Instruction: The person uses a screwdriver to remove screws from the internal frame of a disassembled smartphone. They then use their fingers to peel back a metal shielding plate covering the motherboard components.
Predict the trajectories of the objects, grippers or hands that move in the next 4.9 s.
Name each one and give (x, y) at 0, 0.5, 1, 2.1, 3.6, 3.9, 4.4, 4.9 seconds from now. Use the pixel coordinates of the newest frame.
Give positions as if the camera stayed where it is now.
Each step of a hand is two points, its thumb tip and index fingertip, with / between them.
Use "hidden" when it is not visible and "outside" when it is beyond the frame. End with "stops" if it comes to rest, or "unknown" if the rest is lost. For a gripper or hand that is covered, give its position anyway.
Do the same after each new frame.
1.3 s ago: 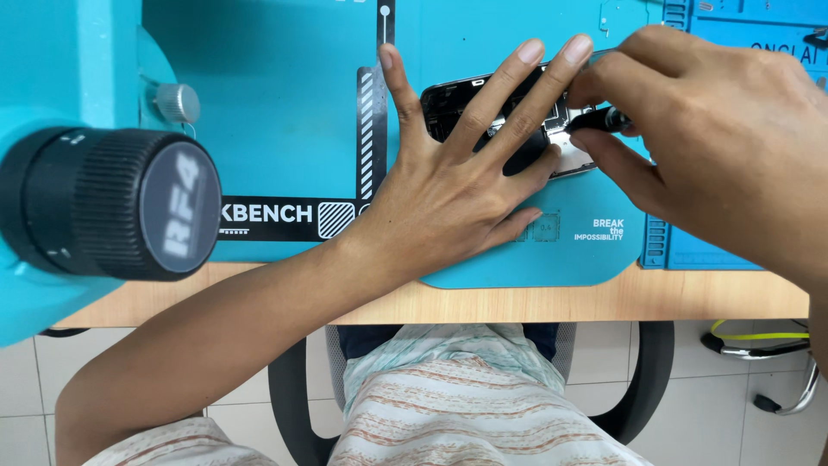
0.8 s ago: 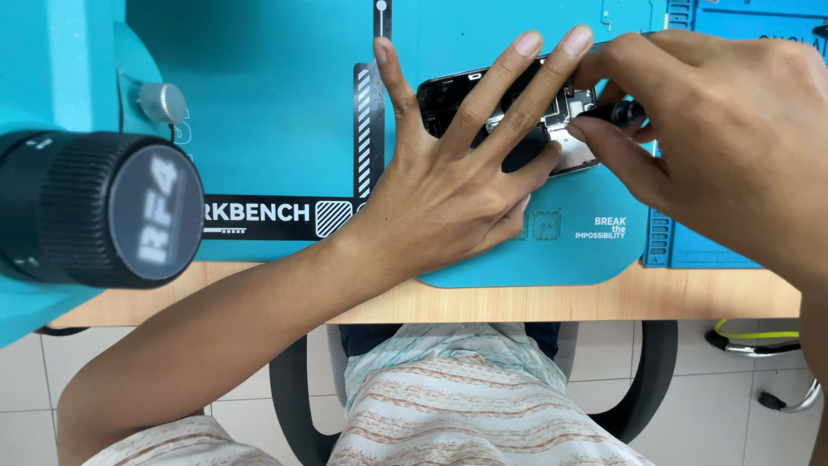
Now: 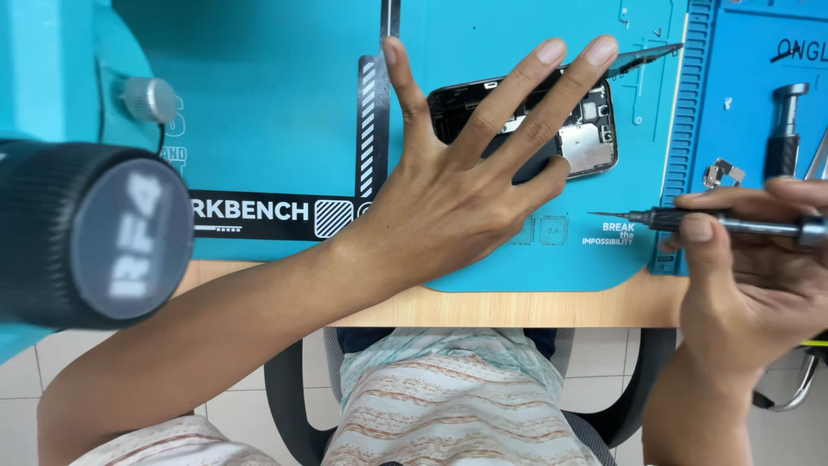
dark precision screwdriver with silver cone tip: (715, 223) (670, 230) (705, 200) (671, 185) (699, 130) (677, 122) (648, 123) (656, 120)
left hand: (529, 125)/(530, 165) (551, 136)/(529, 180) (537, 182)/(525, 183) (561, 126)/(529, 171) (541, 153)/(532, 163) (544, 154)/(520, 181) (546, 150)/(514, 187) (512, 150)/(512, 189)
right hand: (704, 200)/(750, 191) (651, 209)/(716, 198) (709, 182)/(760, 181) (666, 167)/(722, 174) (648, 127)/(724, 77) (618, 112)/(652, 103) (595, 131)/(628, 109) (598, 123)/(629, 99)

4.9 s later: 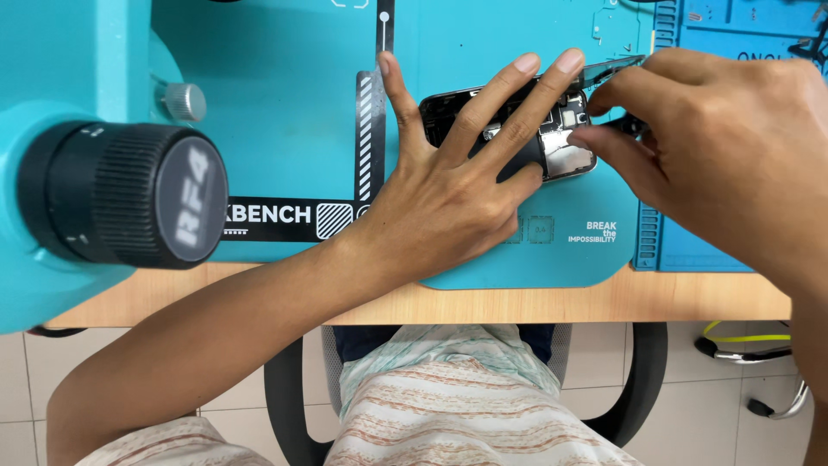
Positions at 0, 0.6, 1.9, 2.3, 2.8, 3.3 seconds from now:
dark precision screwdriver with silver cone tip: (629, 124) (625, 123) hidden (815, 157) outside hidden
precision screwdriver with black grip and silver cap: (752, 143) (752, 143) (752, 143) (752, 143) (821, 174) (621, 262)
left hand: (501, 154)/(502, 189) (525, 138)/(504, 180) (500, 139)/(504, 184) (496, 144)/(508, 181) (498, 146)/(507, 183) (522, 139)/(503, 176)
right hand: (577, 129)/(604, 107) (574, 136)/(591, 92) unknown

